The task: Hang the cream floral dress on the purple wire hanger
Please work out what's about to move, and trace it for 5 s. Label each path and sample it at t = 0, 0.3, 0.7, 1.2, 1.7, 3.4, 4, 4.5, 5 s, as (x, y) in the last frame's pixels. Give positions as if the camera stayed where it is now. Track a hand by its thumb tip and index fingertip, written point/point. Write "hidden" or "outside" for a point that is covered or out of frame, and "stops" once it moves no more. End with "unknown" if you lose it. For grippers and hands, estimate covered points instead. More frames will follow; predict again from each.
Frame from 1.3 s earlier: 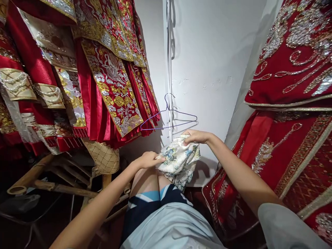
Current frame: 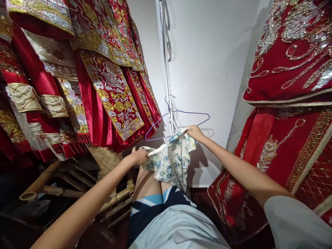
cream floral dress: (171, 158) (169, 154) (169, 153) (174, 158) (168, 157) (181, 149) (177, 147) (174, 145) (172, 145)
purple wire hanger: (175, 121) (175, 121) (177, 119) (178, 120) (178, 119) (167, 109) (170, 109) (173, 110) (168, 113)
left hand: (151, 160)/(151, 159) (148, 140)/(147, 139) (154, 126)/(154, 125) (150, 132)/(153, 134) (157, 120)/(154, 122) (147, 124)/(147, 124) unknown
right hand: (188, 132)/(187, 134) (188, 130)/(190, 132) (185, 130)/(191, 133) (186, 134)/(187, 136) (184, 133)/(186, 137) (205, 103)/(200, 110) (164, 133)/(158, 128) (198, 118)/(197, 122) (188, 118)/(190, 122)

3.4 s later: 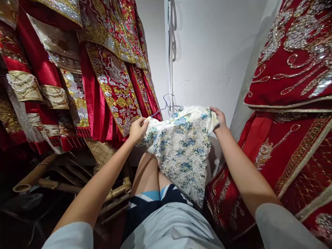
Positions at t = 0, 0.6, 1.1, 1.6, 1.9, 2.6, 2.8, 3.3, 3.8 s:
cream floral dress: (181, 149) (177, 146) (174, 145) (172, 144) (171, 147) (173, 146) (172, 147) (174, 147) (177, 148)
purple wire hanger: (170, 109) (173, 109) (177, 109) (171, 112) (174, 118) stops
right hand: (207, 105)/(201, 111) (167, 131)/(160, 126) (199, 119)/(198, 123) (189, 118)/(190, 123) (200, 126)/(205, 135) (176, 155)/(181, 161) (176, 155)/(181, 161) (178, 155)/(181, 162) (177, 158)/(180, 166)

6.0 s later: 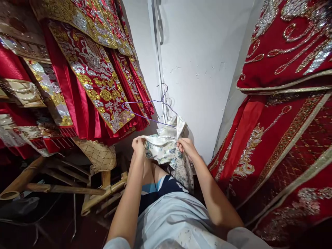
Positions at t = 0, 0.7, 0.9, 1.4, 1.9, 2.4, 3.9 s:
cream floral dress: (170, 151) (174, 160) (180, 155) (161, 151) (163, 141) (163, 139) (170, 142)
purple wire hanger: (157, 111) (157, 111) (157, 111) (157, 111) (165, 110) (171, 109) (163, 103)
left hand: (140, 132)/(143, 135) (180, 133)/(181, 129) (174, 144)/(177, 145) (144, 144)/(143, 143) unknown
right hand: (176, 140)/(177, 146) (182, 124)/(170, 141) (180, 140)/(178, 137) unknown

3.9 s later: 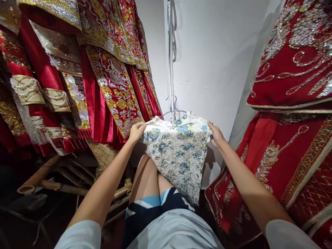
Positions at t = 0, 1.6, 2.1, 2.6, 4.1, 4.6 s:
right hand: (209, 119)/(205, 124) (189, 152)/(185, 155) (174, 163)/(176, 170) (182, 161)/(183, 165) (177, 165)/(179, 170) (175, 145)/(176, 150)

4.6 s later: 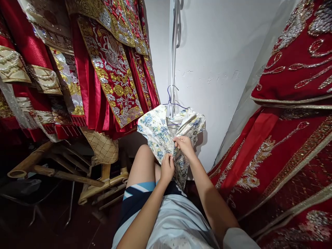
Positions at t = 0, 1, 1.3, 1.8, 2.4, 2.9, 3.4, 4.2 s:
cream floral dress: (171, 140) (176, 142) (175, 144) (169, 140) (178, 143) (178, 157) (173, 166) (169, 150)
left hand: (172, 158)/(174, 159) (175, 153)/(175, 157) (169, 111)/(170, 108) (152, 101)/(154, 103) (148, 139)/(149, 140) (157, 141)/(158, 142) (167, 138)/(168, 140) (151, 134)/(145, 137)
right hand: (173, 137)/(173, 142) (175, 108)/(174, 112) (175, 111)/(175, 113) (172, 125)/(174, 128) (180, 140)/(181, 143) (185, 149)/(188, 153) (163, 154)/(161, 150) (180, 120)/(178, 120)

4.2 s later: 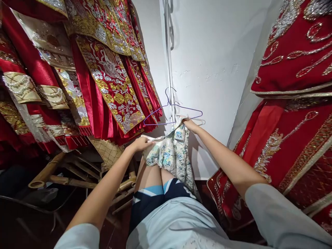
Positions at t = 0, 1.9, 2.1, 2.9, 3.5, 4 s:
cream floral dress: (174, 152) (180, 146) (178, 144) (172, 139) (167, 135) (175, 139)
purple wire hanger: (172, 113) (171, 107) (172, 107) (174, 102) (176, 98) (171, 107)
left hand: (154, 138)/(149, 141) (153, 112)/(153, 116) (149, 117)/(149, 122) unknown

